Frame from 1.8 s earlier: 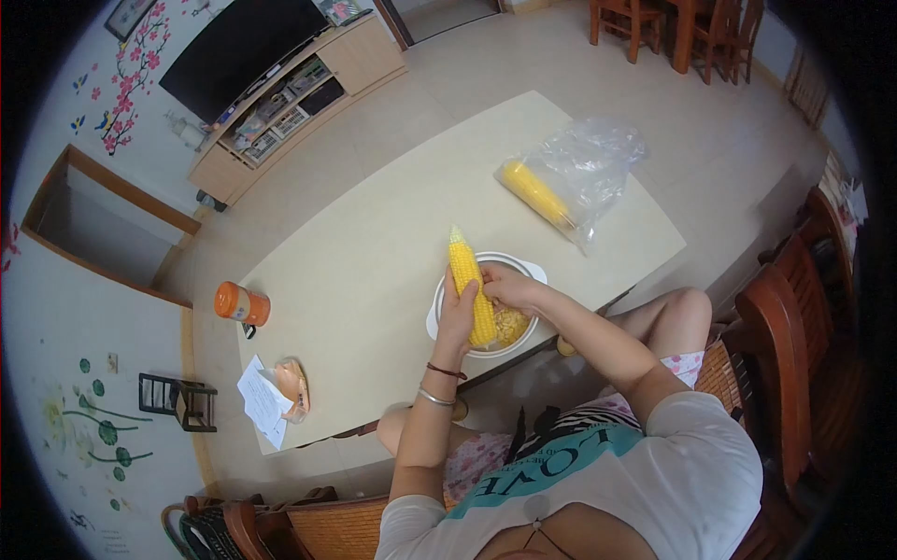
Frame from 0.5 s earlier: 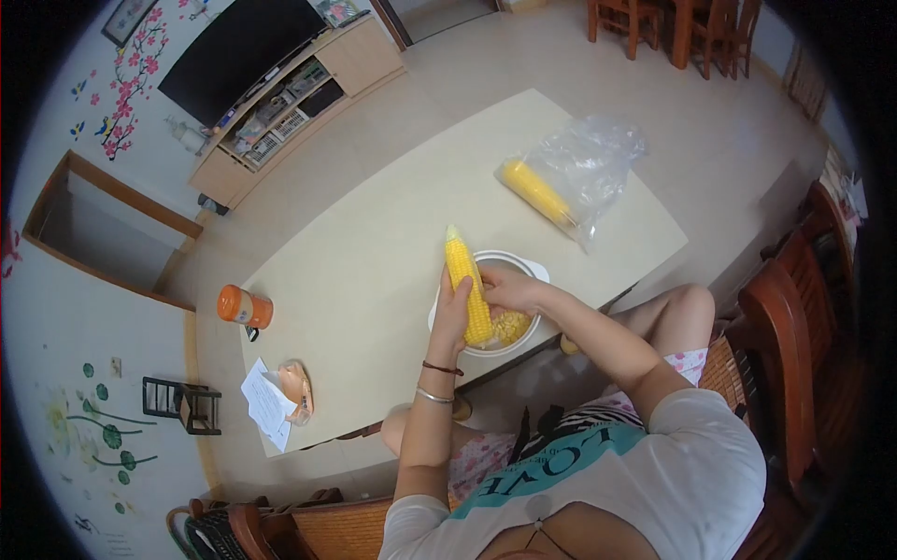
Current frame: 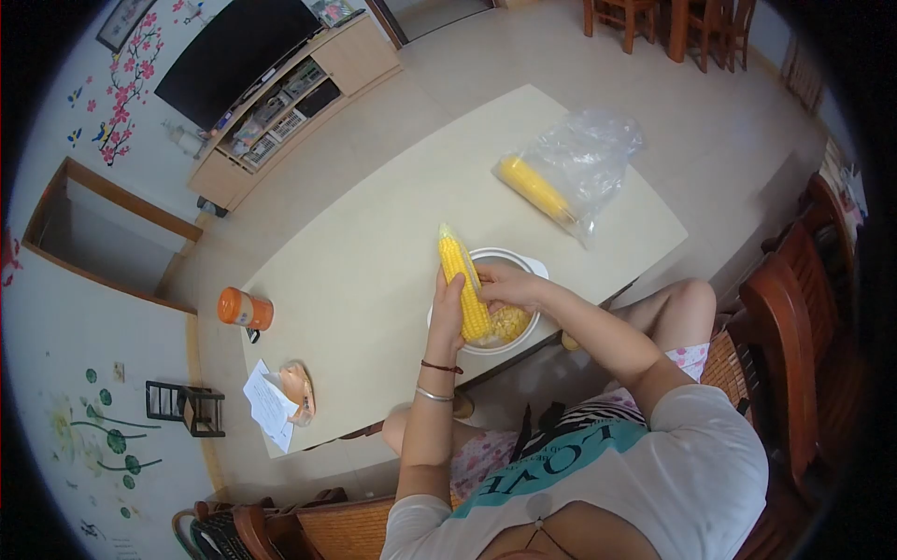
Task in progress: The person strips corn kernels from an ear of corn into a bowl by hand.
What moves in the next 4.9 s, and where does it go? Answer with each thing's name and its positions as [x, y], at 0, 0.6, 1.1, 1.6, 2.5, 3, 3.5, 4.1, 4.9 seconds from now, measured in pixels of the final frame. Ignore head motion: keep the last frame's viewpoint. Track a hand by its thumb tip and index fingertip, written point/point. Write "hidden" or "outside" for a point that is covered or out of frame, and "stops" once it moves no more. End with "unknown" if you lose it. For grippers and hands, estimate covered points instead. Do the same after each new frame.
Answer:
right hand: [480, 299]/[455, 280] [480, 301]/[455, 279] [482, 303]/[454, 276] [480, 303]/[454, 275] [484, 309]/[455, 266] [486, 311]/[457, 266] [478, 303]/[455, 263] [487, 308]/[458, 256] [490, 318]/[464, 261]

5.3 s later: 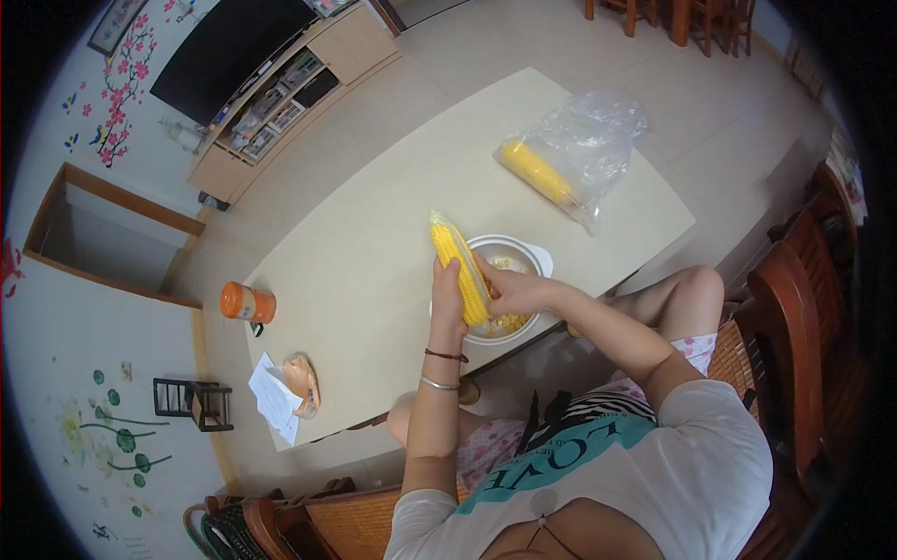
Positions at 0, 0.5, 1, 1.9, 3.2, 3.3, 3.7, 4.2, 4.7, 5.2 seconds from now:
yellow ear of corn: [460, 270] [457, 271] [459, 271] [456, 269] [462, 282] [466, 287] [472, 285] [482, 296] [481, 294] [476, 299]
left hand: [449, 257]/[460, 250] [441, 258]/[461, 255] [441, 258]/[459, 253] [444, 258]/[453, 250] [454, 276]/[465, 257] [453, 278]/[475, 266] [470, 286]/[481, 265] [498, 291]/[483, 259] [486, 278]/[468, 257] [480, 285]/[467, 259]
right hand: [495, 311]/[470, 249] [492, 310]/[470, 251] [485, 316]/[475, 253] [488, 304]/[473, 259] [482, 257]/[470, 262] [482, 256]/[468, 267] [488, 251]/[475, 259] [489, 242]/[475, 254] [475, 243]/[467, 257] [479, 249]/[471, 260]

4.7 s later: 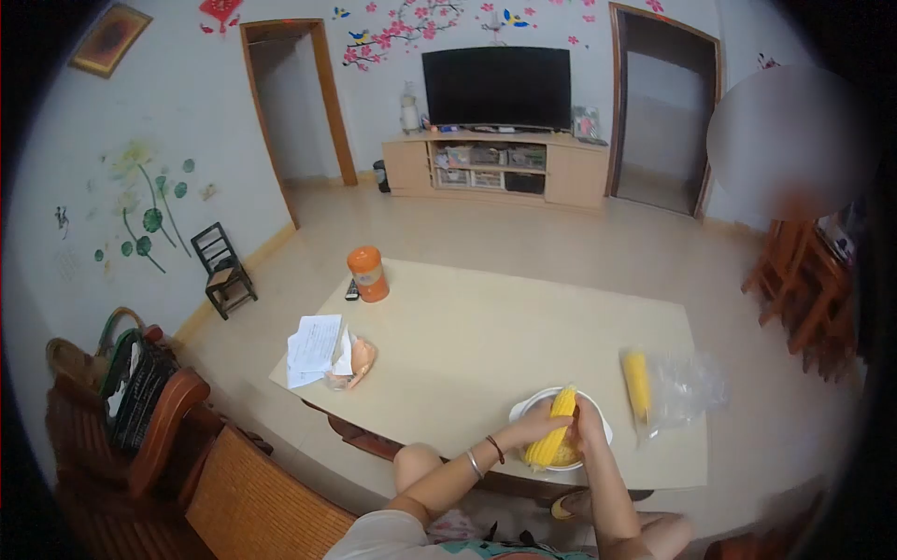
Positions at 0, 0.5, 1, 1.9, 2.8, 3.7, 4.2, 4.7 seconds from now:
right hand: [576, 393]/[562, 398] [578, 399]/[565, 401] [580, 402]/[567, 402] [573, 407]/[561, 403] stops

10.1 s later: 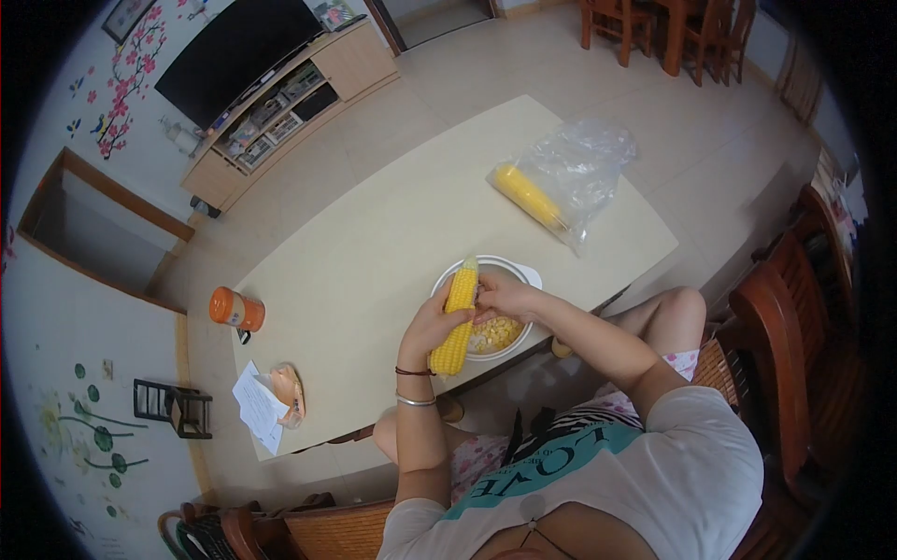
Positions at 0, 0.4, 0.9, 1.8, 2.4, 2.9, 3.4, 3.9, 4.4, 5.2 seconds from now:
left hand: [474, 313]/[468, 275] [471, 304]/[456, 273] [485, 314]/[457, 272] [467, 323]/[456, 272] [473, 326]/[462, 281] [478, 323]/[459, 274] [472, 318]/[458, 269] [480, 315]/[460, 267] [469, 308]/[455, 266] [473, 312]/[449, 268]

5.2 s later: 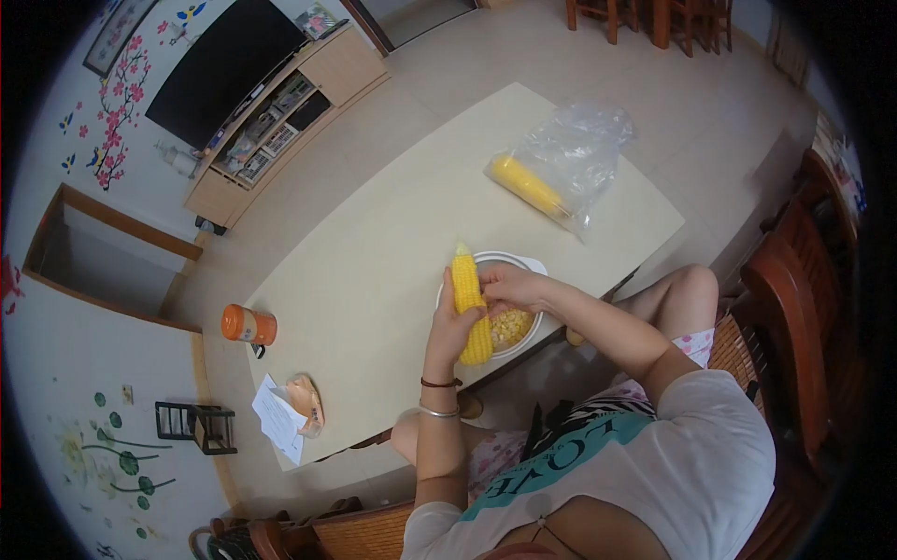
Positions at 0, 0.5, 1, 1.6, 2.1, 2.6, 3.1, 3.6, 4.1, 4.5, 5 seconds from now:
left hand: [479, 311]/[451, 268] [477, 308]/[455, 266] [478, 307]/[455, 266] [468, 291]/[451, 265] stops

